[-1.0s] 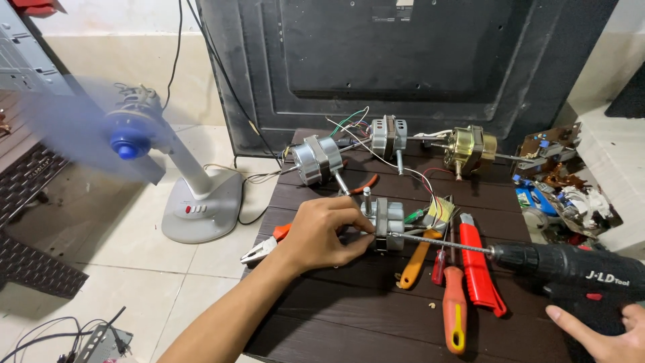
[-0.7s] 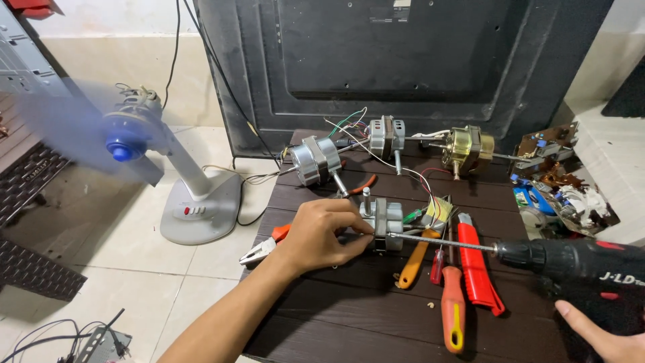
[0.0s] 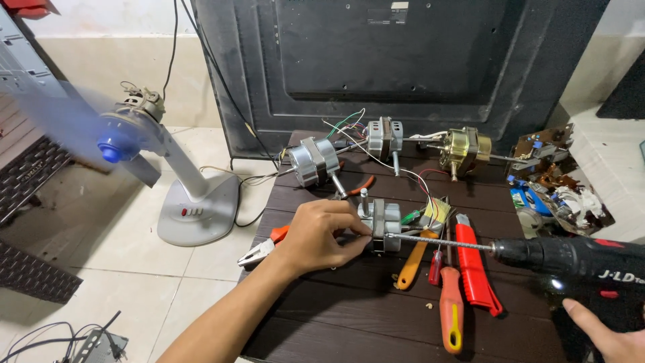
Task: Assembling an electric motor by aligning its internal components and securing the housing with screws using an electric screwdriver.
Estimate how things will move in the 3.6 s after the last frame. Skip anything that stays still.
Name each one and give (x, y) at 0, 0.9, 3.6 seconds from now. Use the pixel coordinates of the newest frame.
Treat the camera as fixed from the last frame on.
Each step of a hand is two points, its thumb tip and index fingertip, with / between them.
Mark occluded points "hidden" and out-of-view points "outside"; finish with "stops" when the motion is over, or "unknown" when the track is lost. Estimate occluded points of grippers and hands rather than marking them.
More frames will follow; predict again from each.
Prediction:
right hand: (568, 350)/(556, 310) (587, 359)/(561, 319) (571, 355)/(566, 307)

